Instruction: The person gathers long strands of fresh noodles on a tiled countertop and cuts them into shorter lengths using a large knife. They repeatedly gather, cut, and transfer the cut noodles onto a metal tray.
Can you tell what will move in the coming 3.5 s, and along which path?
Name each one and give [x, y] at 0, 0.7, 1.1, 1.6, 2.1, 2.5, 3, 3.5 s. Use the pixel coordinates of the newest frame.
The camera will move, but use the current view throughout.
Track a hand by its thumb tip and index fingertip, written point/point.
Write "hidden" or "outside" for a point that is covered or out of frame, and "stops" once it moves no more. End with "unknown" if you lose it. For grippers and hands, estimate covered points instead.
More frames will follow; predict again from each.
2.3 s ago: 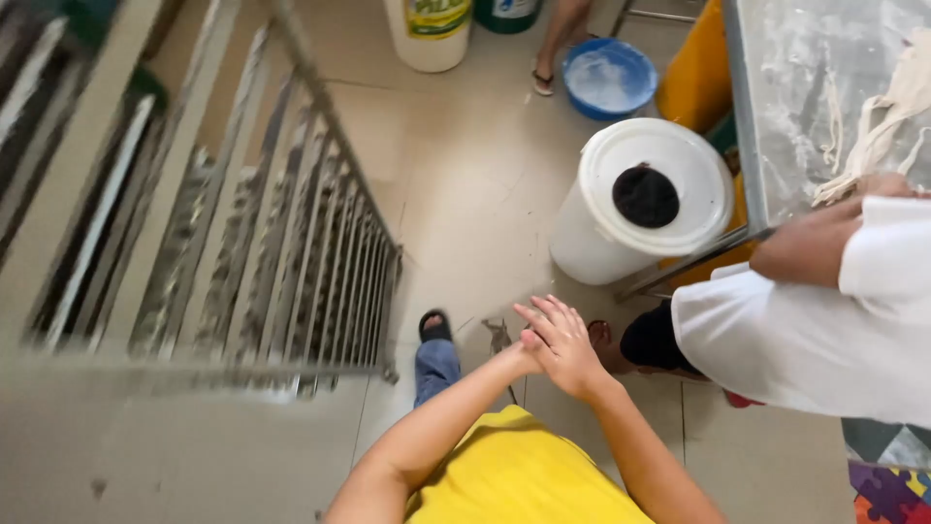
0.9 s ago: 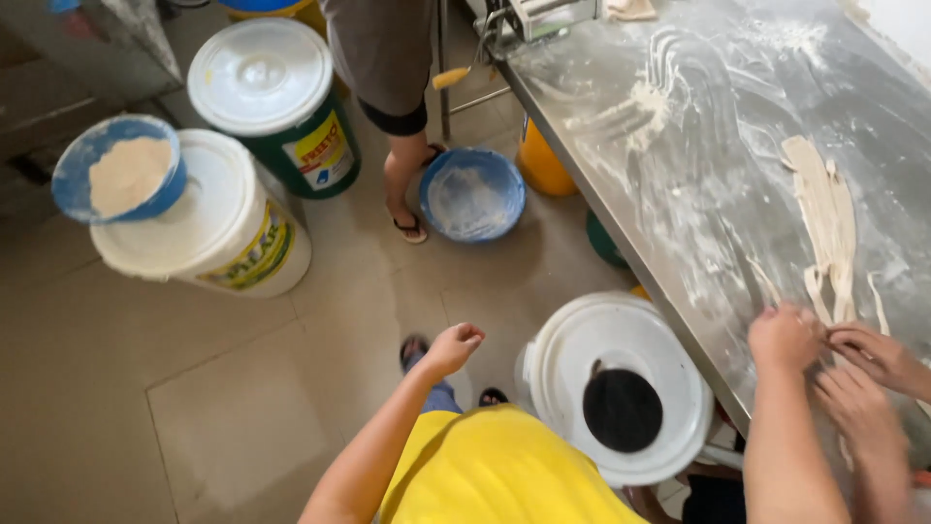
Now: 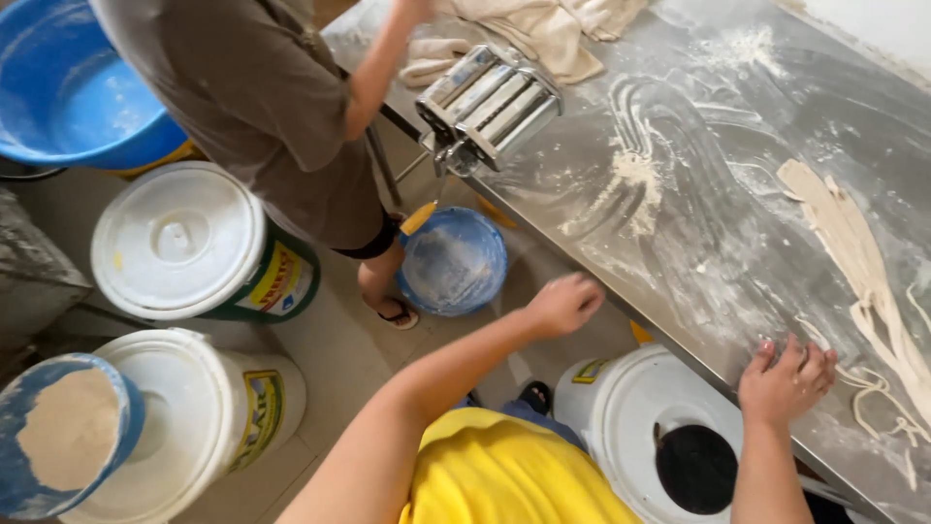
loose curled noodle strands: [873, 400] [873, 400] [873, 400] [873, 400] [873, 400] [873, 400] [852, 364] [854, 362]
left hand: [595, 302]/[595, 306] [656, 224]/[641, 204] [657, 222]/[643, 200] [649, 231]/[643, 208] [658, 239]/[659, 203] [657, 239]/[649, 216] stops
right hand: [773, 340]/[792, 338] [787, 334]/[806, 330] [787, 335]/[807, 331] [801, 301]/[833, 296] [786, 309]/[817, 300] [799, 315]/[827, 305] [845, 388]/[860, 388] [852, 390]/[855, 399]

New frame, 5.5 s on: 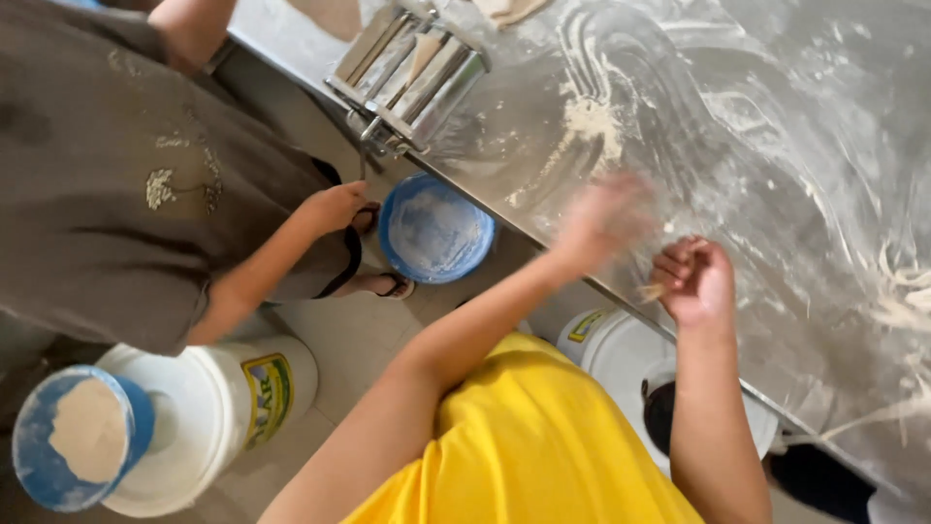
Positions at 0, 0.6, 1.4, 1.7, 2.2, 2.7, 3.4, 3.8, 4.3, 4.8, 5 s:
handful of fresh noodles: hidden hidden [468, 115] [584, 142] [621, 173] [405, 241] [537, 217] [606, 239] [609, 245] [626, 207] [638, 219]
loose curled noodle strands: [655, 290] [678, 322] [682, 314] [682, 287] hidden hidden hidden hidden hidden hidden hidden
left hand: [638, 229]/[626, 196] [469, 122]/[419, 125] [485, 103]/[489, 128] [627, 137]/[620, 133] [647, 178]/[640, 189] [429, 228]/[443, 240] [574, 215]/[569, 217] [645, 255]/[635, 255] [647, 261]/[638, 258] [641, 221]/[626, 215] [636, 233]/[632, 215]
right hand: [699, 245]/[697, 256] [720, 275]/[712, 282] [734, 275]/[723, 284] [723, 246]/[722, 267] [790, 228]/[780, 226] [381, 149]/[409, 132] [574, 225]/[587, 215] [645, 260]/[652, 258] [718, 275]/[729, 276] [712, 276]/[714, 270] [701, 292]/[700, 285]

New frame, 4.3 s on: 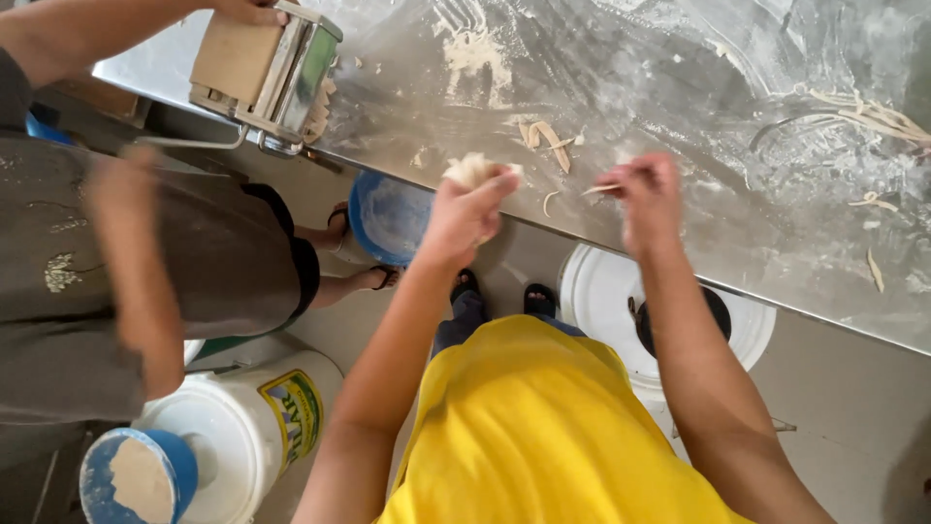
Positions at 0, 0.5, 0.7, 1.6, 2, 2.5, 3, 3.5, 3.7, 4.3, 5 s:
handful of fresh noodles: [473, 173] [526, 127] [545, 135] [527, 135] [520, 92] [556, 106] [609, 252] [813, 523] outside outside outside
small clump of noodle scraps: [547, 141] [547, 141] [563, 147] [604, 154] [718, 152] [647, 172] [649, 309] outside outside outside outside
left hand: [515, 177]/[508, 178] [544, 137]/[531, 136] [546, 151]/[539, 133] [555, 135]/[542, 151] [556, 94]/[552, 103] [592, 115]/[595, 117] [635, 257]/[646, 276] outside outside outside outside
right hand: [616, 168]/[629, 166] [613, 171]/[616, 165] [612, 191]/[610, 185] [629, 145]/[629, 153] [734, 144]/[748, 137] [663, 152]/[656, 160] [671, 300]/[667, 297] outside outside outside outside

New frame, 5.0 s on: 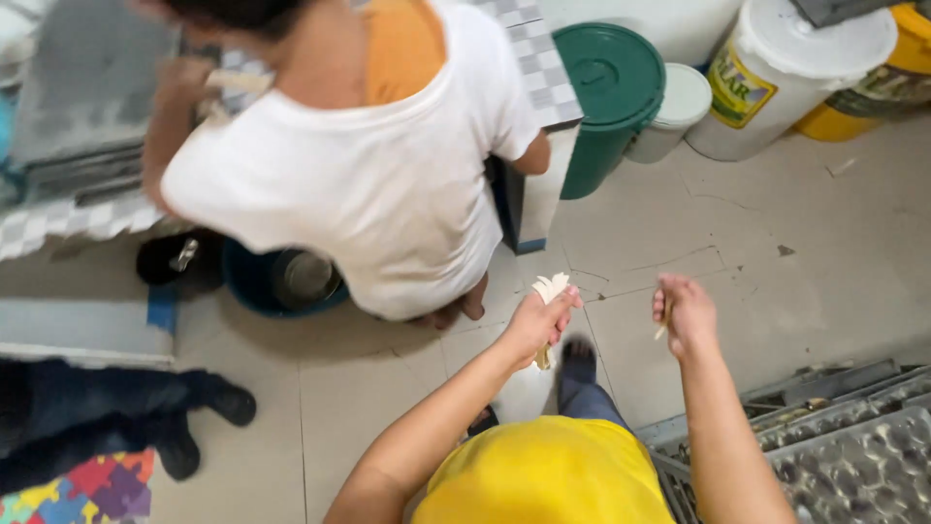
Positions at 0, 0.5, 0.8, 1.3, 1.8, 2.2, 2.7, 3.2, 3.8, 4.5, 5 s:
handful of fresh noodles: [550, 290] [590, 84] [521, 41] outside outside outside outside outside outside outside outside
small clump of noodle scraps: [663, 317] [530, 126] [466, 36] [466, 36] [454, 20] outside stops
left hand: [574, 289]/[580, 305] [574, 145]/[582, 159] [506, 88]/[512, 105] outside [420, 57]/[413, 34] [389, 59]/[382, 49] [407, 44]/[400, 24] [431, 23]/[433, 27] [411, 42]/[407, 49] [421, 15]/[420, 13] [417, 19]/[416, 16]
right hand: [667, 281]/[665, 282] [580, 67]/[579, 75] [515, 4]/outside [595, 60]/[592, 65] [457, 29]/[464, 9] [418, 20]/[420, 4] [432, 31]/[437, 19] [441, 31]/[438, 32] [432, 25]/[435, 19] [427, 19]/[428, 18] [424, 8]/[421, 9]

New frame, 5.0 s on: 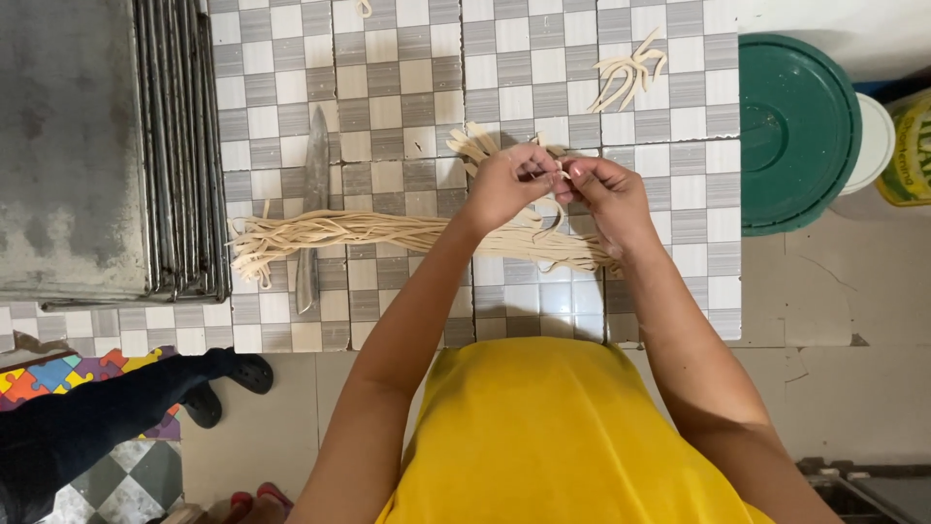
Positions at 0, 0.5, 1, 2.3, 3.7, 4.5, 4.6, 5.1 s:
handful of fresh noodles: [480, 151] [480, 151] [480, 151] [480, 151] [480, 151] [499, 170] [479, 164] [489, 181]
thin length of noodle strands: [560, 175] [566, 182] [572, 173] [575, 86] outside [490, 34] stops
left hand: [554, 180]/[554, 171] [560, 177]/[561, 168] [565, 176]/[568, 170] [566, 97]/[565, 94] [453, 78]/[469, 77] [450, 150]/[450, 137] [450, 147]/[452, 139] [455, 138]/[454, 120]
right hand: [572, 169]/[567, 169] [573, 178]/[574, 174] [572, 176]/[577, 171] [582, 86]/[591, 92] outside [492, 129]/[484, 113] [474, 154]/[471, 133] [461, 141]/[454, 133]

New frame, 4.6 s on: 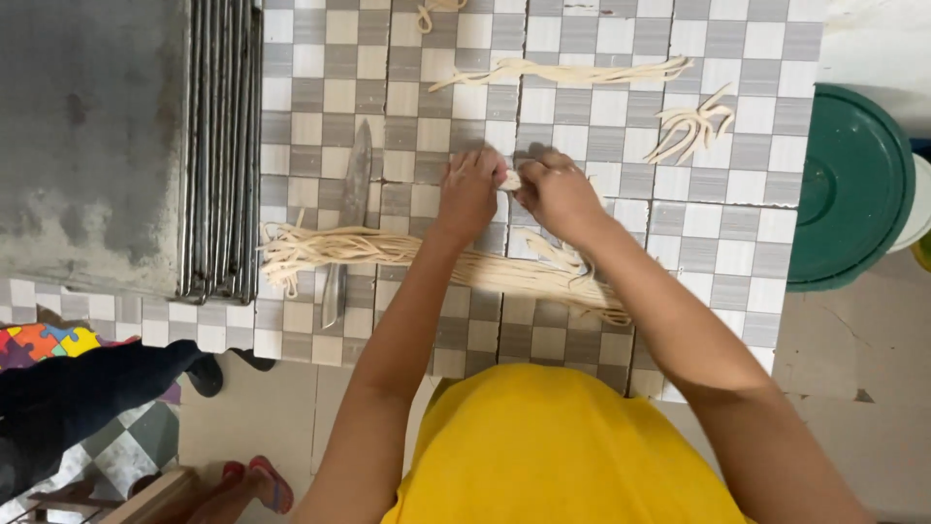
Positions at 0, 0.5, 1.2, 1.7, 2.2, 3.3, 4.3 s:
handful of fresh noodles: [531, 215] [540, 242] [539, 240] [536, 243] [545, 257] [564, 299] [564, 299]
thin length of noodle strands: hidden hidden hidden [513, 172] [539, 183] [578, 192] [570, 187]
left hand: [497, 182]/[500, 175] [505, 176]/[506, 158] [499, 172]/[507, 160] [517, 175]/[514, 149] [538, 178]/[532, 154] [301, 160]/[312, 162] [587, 184]/[578, 123]
right hand: [523, 196]/[522, 174] [514, 187]/[508, 178] [517, 179]/[506, 159] [520, 185]/[518, 166] [546, 182]/[543, 175] [917, 179]/[921, 197] [600, 138]/[583, 156]

